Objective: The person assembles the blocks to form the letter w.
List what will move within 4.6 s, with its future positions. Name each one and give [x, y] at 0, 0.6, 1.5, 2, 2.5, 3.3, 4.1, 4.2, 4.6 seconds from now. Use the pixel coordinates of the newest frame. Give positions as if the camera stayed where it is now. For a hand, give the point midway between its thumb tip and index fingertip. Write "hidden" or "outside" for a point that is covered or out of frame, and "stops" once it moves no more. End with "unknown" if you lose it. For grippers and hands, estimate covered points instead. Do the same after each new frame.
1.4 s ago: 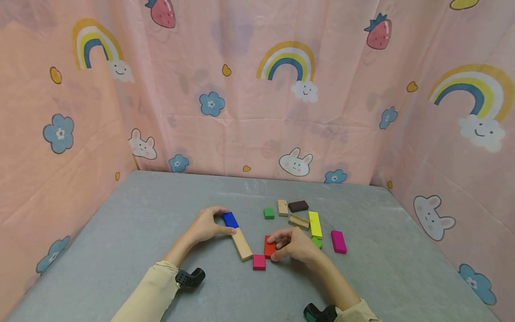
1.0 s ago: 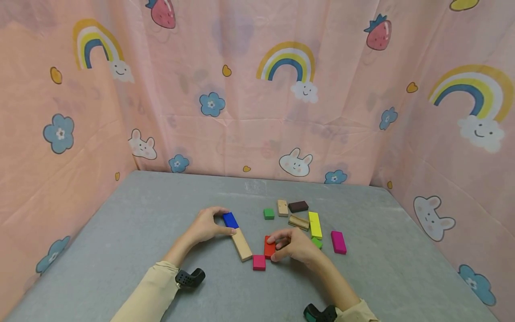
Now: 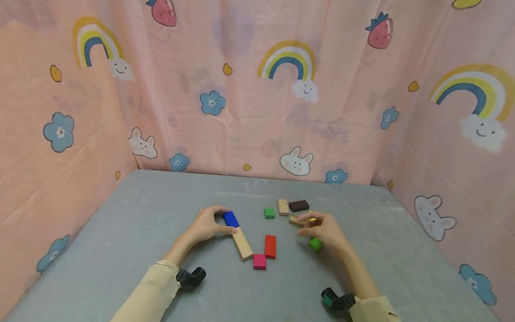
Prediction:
dark-grained wooden block: [298, 221] [298, 224] [294, 230] [279, 227] [274, 226] stops
right hand: [304, 225] [302, 227] [298, 231] [285, 229] [279, 228] stops

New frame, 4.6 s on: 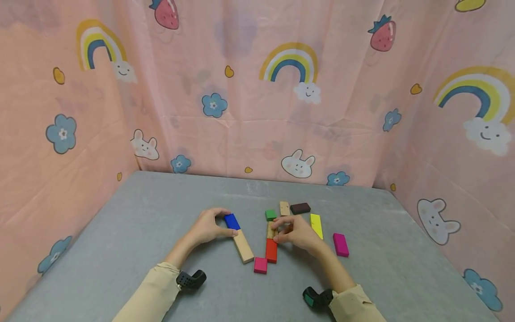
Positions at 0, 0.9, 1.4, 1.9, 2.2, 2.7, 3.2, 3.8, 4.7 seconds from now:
green square block: [270, 215] [270, 215] [270, 215] [270, 215] [270, 215] [269, 215] [271, 213] [283, 219] [281, 220]
right hand: [279, 232] [289, 215] [280, 215] [279, 216] [279, 215] [279, 215] [281, 213] [292, 219] [291, 221]

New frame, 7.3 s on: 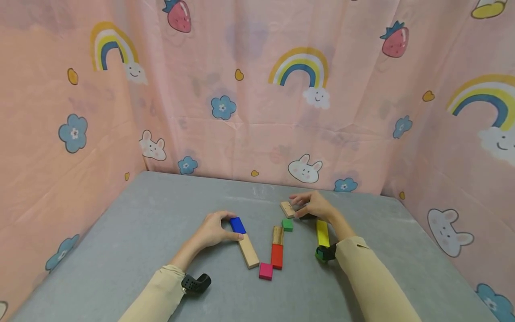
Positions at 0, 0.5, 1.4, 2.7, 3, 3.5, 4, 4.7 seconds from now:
short pale wooden block: [288, 209] [288, 209] [294, 207] [303, 239] stops
right hand: [299, 209] [297, 214] [302, 211] [313, 243] stops

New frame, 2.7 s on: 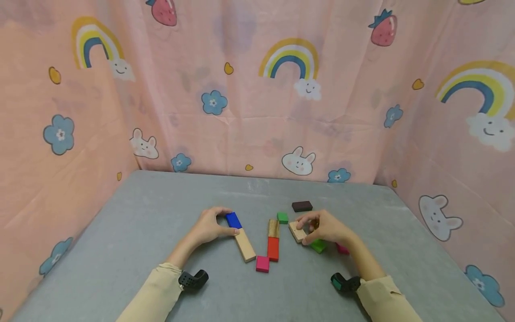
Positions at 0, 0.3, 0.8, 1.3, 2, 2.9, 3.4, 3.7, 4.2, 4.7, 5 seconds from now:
right hand: [307, 234] [307, 236] [307, 235] [306, 234] [306, 234] [318, 214] [338, 221] [349, 236] [352, 244] stops

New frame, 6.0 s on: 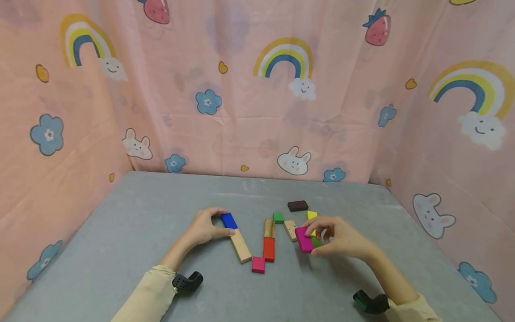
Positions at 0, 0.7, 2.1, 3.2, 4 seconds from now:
magenta rectangular block: [304, 240] [304, 251] stops
right hand: [315, 242] [314, 254] [313, 249] [314, 249] [326, 246]

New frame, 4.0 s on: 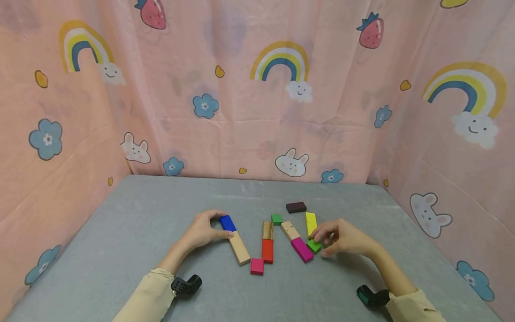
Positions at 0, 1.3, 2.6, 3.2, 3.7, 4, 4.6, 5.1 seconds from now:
lime green square block: [314, 246] [315, 247] [320, 263] stops
right hand: [324, 247] [324, 248] [329, 263] [329, 264] [328, 265] [328, 264] [328, 261] [327, 257]

